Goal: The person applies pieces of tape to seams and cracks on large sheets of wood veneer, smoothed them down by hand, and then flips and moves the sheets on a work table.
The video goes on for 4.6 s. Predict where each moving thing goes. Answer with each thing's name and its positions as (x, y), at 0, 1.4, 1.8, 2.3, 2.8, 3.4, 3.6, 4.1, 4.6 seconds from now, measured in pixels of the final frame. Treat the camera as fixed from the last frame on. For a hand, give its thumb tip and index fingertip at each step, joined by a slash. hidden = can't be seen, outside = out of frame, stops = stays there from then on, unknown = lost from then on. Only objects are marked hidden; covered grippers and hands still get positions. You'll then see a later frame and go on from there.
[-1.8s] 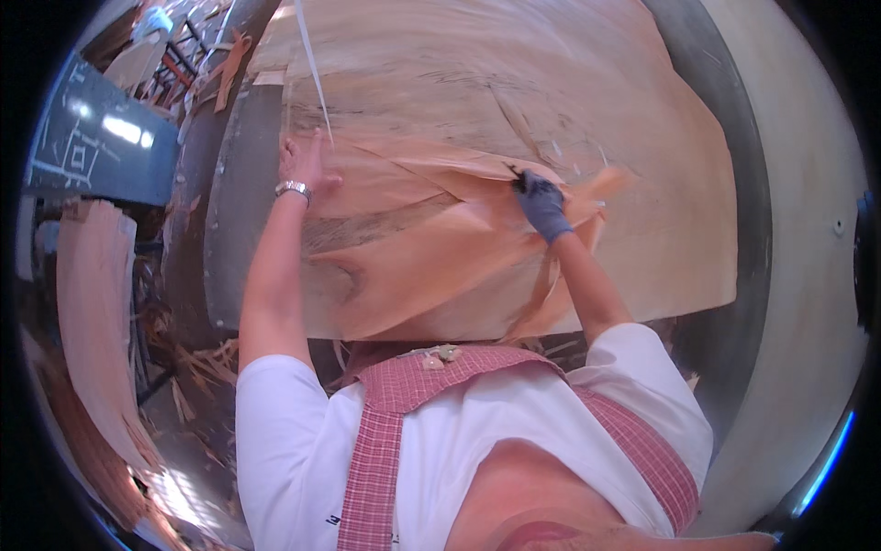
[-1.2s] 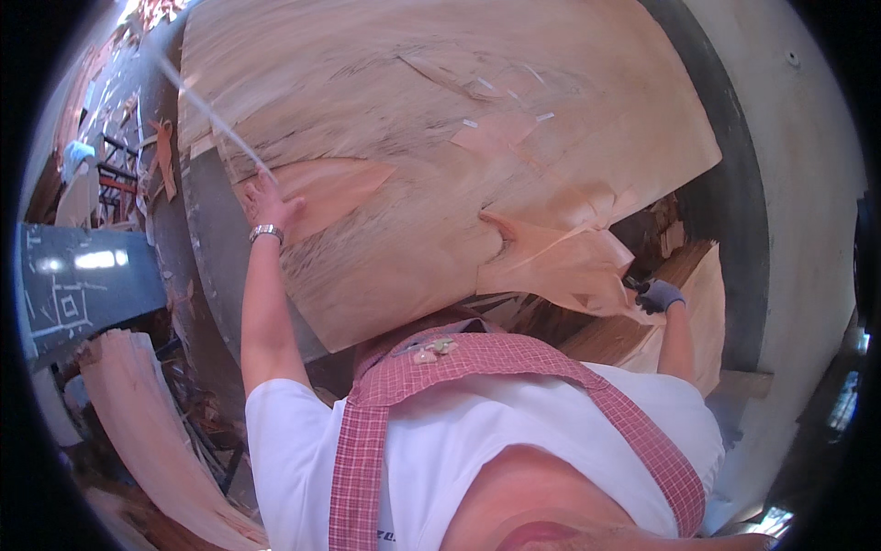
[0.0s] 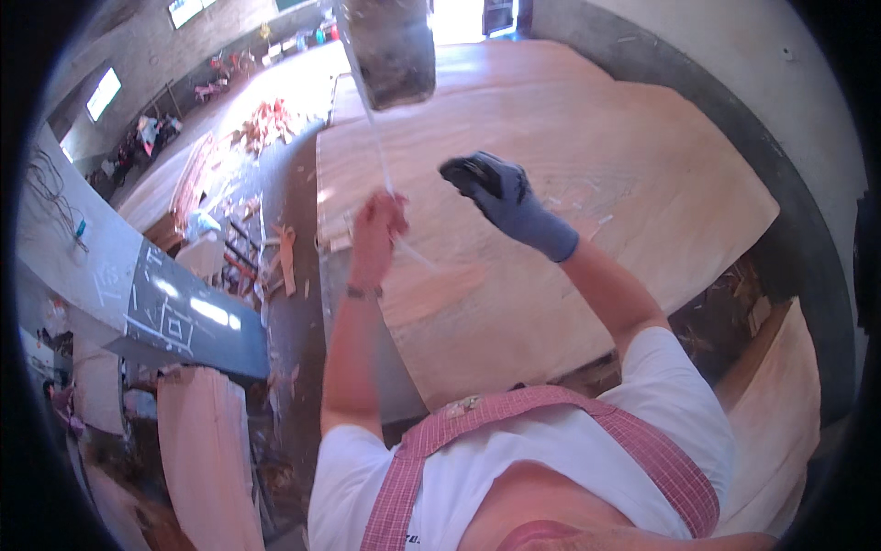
small black veneer knife: (465, 172) (259, 351) (295, 334) (312, 301) (301, 274) (289, 241) (306, 271) (442, 427) (501, 293)
white perforated tape strip: (390, 193) (286, 403) (287, 326) (332, 270) (305, 253) (273, 232) (301, 263) (391, 408) (495, 281)
left hand: (381, 193)/(402, 202) (254, 347)/(257, 347) (263, 288)/(261, 287) (328, 239)/(326, 237) (329, 244)/(331, 240) (270, 226)/(270, 221) (300, 247)/(300, 245) (432, 321)/(455, 302) (450, 294)/(473, 283)
right hand: (457, 181)/(455, 169) (246, 359)/(255, 323) (285, 337)/(286, 333) (310, 301)/(319, 294) (336, 270)/(342, 274) (284, 239)/(291, 235) (298, 266)/(307, 262) (439, 415)/(449, 419) (493, 288)/(493, 294)

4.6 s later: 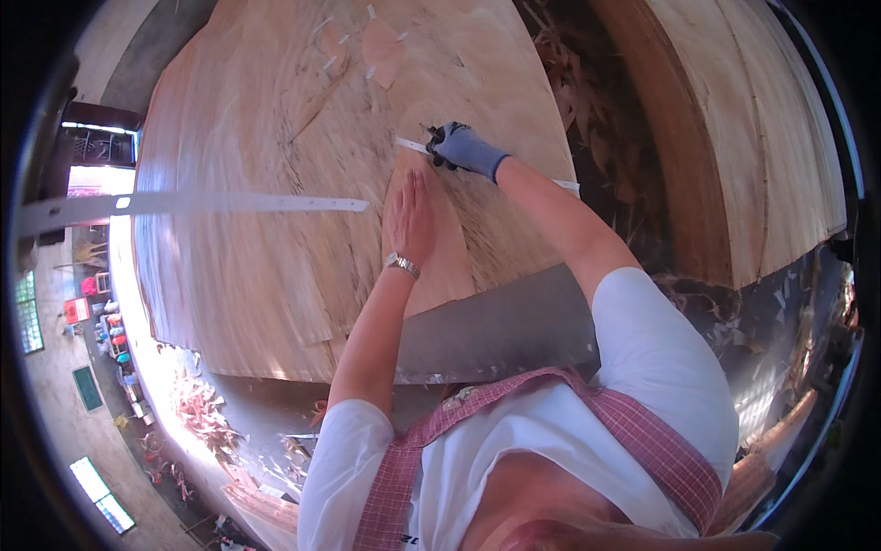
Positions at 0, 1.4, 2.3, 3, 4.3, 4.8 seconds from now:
small black veneer knife: (435, 141) (487, 253) (410, 214) (445, 187) (522, 268) (509, 238)
white perforated tape strip: (416, 146) (523, 233) (421, 299) (426, 263) (419, 299) (395, 307)
left hand: (425, 206)/(416, 173) (462, 248)/(462, 211) (404, 251)/(389, 227) (409, 208)/(401, 178) (504, 307)/(490, 271) (484, 271)/(477, 242)
right hand: (427, 148)/(433, 151) (492, 261)/(495, 248) (402, 226)/(416, 223) (432, 192)/(440, 196) (517, 274)/(521, 272) (499, 244)/(511, 229)

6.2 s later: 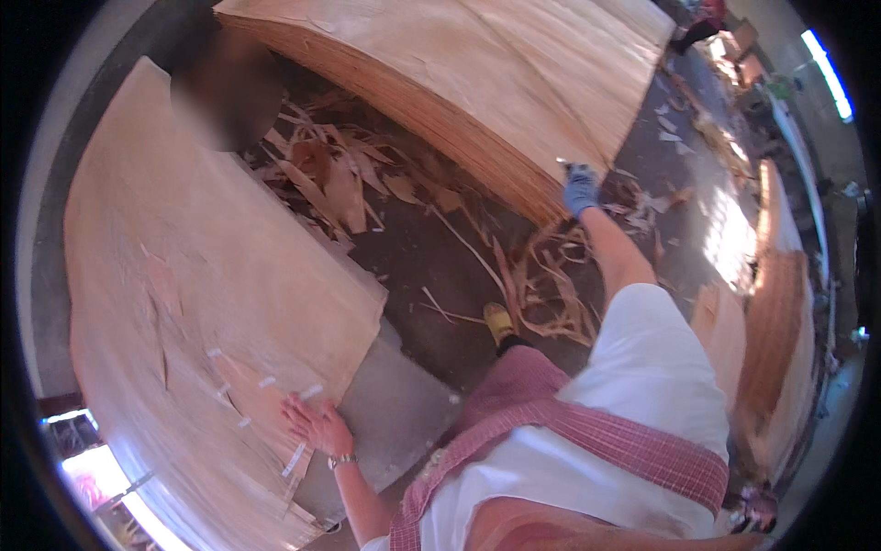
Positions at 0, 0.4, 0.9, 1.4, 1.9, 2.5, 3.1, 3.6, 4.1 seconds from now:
small black veneer knife: (567, 167) (582, 154) hidden hidden hidden (401, 309) (618, 101) (638, 25) (638, 24)
large patched veneer sheet: (207, 296) (207, 296) (207, 296) (225, 318) (226, 257) (226, 215) (392, 72) (471, 9) (499, 3)
long bamboo stick: (530, 76) (510, 63) (337, 252) (237, 279) (407, 363) (376, 305) (636, 151) (654, 55) (631, 19)
left hand: (324, 404)/(290, 396) (327, 411)/(288, 405) (314, 437)/(286, 442) (256, 435)/(254, 441) (332, 234)/(317, 240) (333, 228)/(329, 229) (428, 263)/(453, 260) (481, 136)/(479, 153) (515, 101)/(513, 104)
right hand: (572, 174)/(570, 168) (580, 158)/(584, 146) (462, 319)/(460, 320) (459, 375)/(457, 360) (437, 379)/(429, 354) (397, 316)/(390, 309) (608, 97)/(614, 114) (633, 25)/(631, 33) (637, 23)/(632, 26)

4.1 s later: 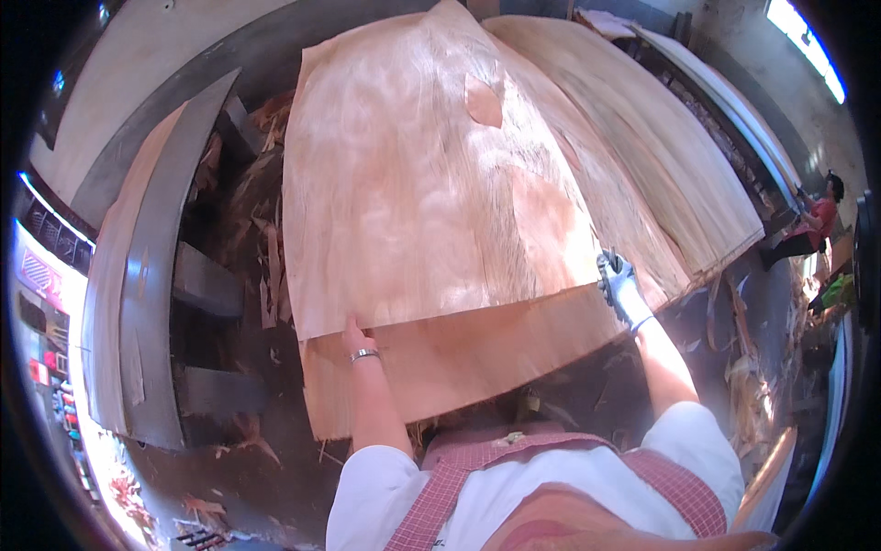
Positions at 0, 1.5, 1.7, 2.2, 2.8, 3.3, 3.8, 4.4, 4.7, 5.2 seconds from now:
small black veneer knife: (610, 260) (645, 300) (651, 307) (645, 309) (642, 315) (641, 317) hidden hidden hidden (687, 263)
large patched veneer sheet: (434, 179) (462, 228) (477, 257) (468, 281) (478, 311) (487, 318) (476, 294) (512, 227) (512, 218) (477, 217)
long bamboo stick: (600, 248) (631, 279) (639, 286) (631, 284) (630, 292) (629, 297) (640, 342) (665, 336) (699, 302) (634, 151)
left hand: (351, 313)/(355, 313) (366, 394)/(368, 389) (370, 402)/(379, 400) (374, 414)/(380, 417) (368, 418)/(373, 423) (363, 422)/(365, 426) (451, 390)/(434, 376) (490, 370)/(475, 348) (482, 367)/(466, 354) (491, 365)/(473, 354)
right hand: (602, 259)/(600, 260) (637, 298)/(643, 285) (644, 303)/(650, 292) (638, 307)/(645, 296) (635, 314)/(643, 304) (634, 315)/(641, 303) (636, 346)/(652, 334) (670, 359)/(675, 366) (702, 317)/(708, 321) (681, 258)/(685, 260)

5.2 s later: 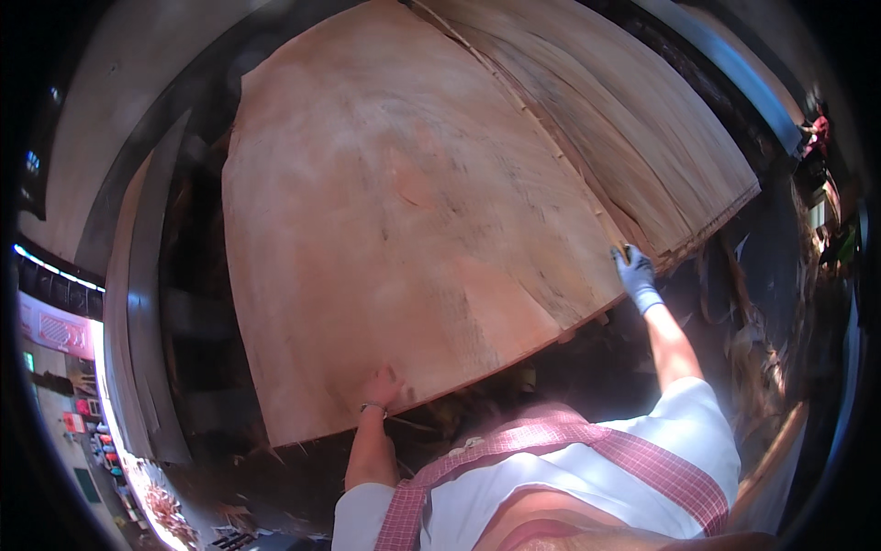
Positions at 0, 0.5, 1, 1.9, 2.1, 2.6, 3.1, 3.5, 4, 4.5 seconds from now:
small black veneer knife: (626, 253) (508, 263) (452, 289) (398, 420) (423, 407) (432, 380) (253, 395) (172, 428) (160, 430) (151, 432)
large patched veneer sheet: (399, 220) (334, 224) stops
long bamboo stick: (540, 124) (418, 149) (350, 176) (308, 270) (321, 260) (341, 238) (189, 327) (135, 419) (121, 422) (115, 419)
pointed dark-streaked veneer scrap: hidden (149, 409) (149, 409) (149, 409) (149, 409) (149, 409) (149, 409) (149, 409) (170, 409) (151, 463)
large cracked veneer sheet: (120, 351) (120, 351) (120, 351) (120, 351) (120, 351) (120, 351) (120, 351) (120, 351) (120, 351) (147, 388)
left hand: (404, 380)/(390, 369) (377, 404)/(359, 388) (350, 518)/(351, 521) (288, 512)/(285, 508) (285, 499)/(282, 494) (289, 501)/(286, 496) (244, 499)/(244, 498) (164, 453)/(172, 452) (153, 471)/(158, 475) (140, 464)/(145, 469)
right hand: (614, 249)/(625, 249) (494, 260)/(504, 271) (437, 290)/(459, 288) (388, 418)/(406, 418) (410, 406)/(431, 405) (417, 376)/(443, 379) (249, 389)/(259, 394) (168, 433)/(173, 423) (193, 407)/(192, 400) (150, 436)/(149, 425)

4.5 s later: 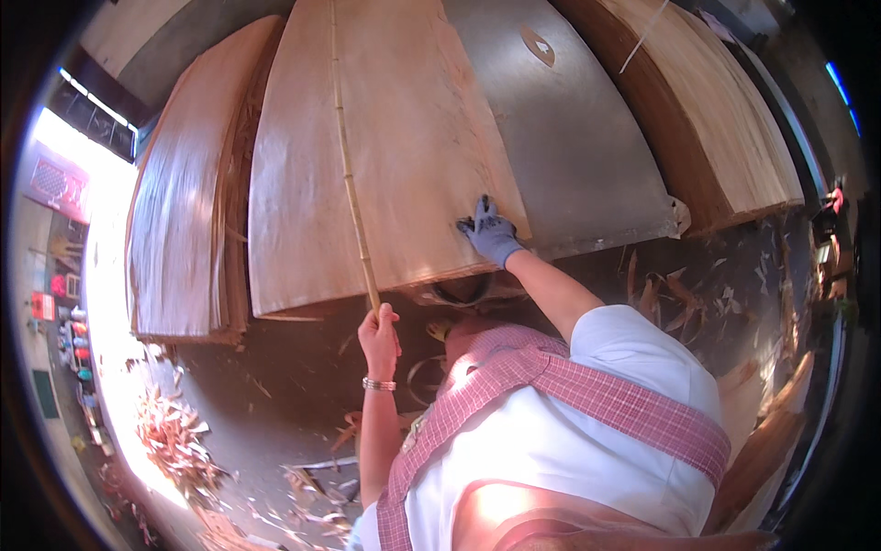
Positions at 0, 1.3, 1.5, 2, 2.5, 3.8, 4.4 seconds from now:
small black veneer knife: (483, 208) (236, 266) (263, 259) (319, 269) (453, 219) (637, 206) (669, 232)
long bamboo stick: (344, 158) (310, 310) (312, 312) (317, 317) (449, 300) (636, 236) (665, 288)
large cracked veneer sheet: (379, 158) (259, 172) (260, 167) (261, 167) (312, 170) (460, 100) (492, 96)
left hand: (383, 307)/(393, 323) (320, 300)/(326, 304) (320, 294)/(330, 298) (298, 307)/(311, 306) (255, 350)/(290, 332) (369, 261)/(373, 263) (390, 261)/(394, 263)
right hand: (462, 221)/(481, 193) (233, 273)/(234, 247) (252, 270)/(262, 247) (303, 264)/(318, 270) (419, 229)/(419, 234) (630, 200)/(630, 206) (651, 221)/(649, 229)

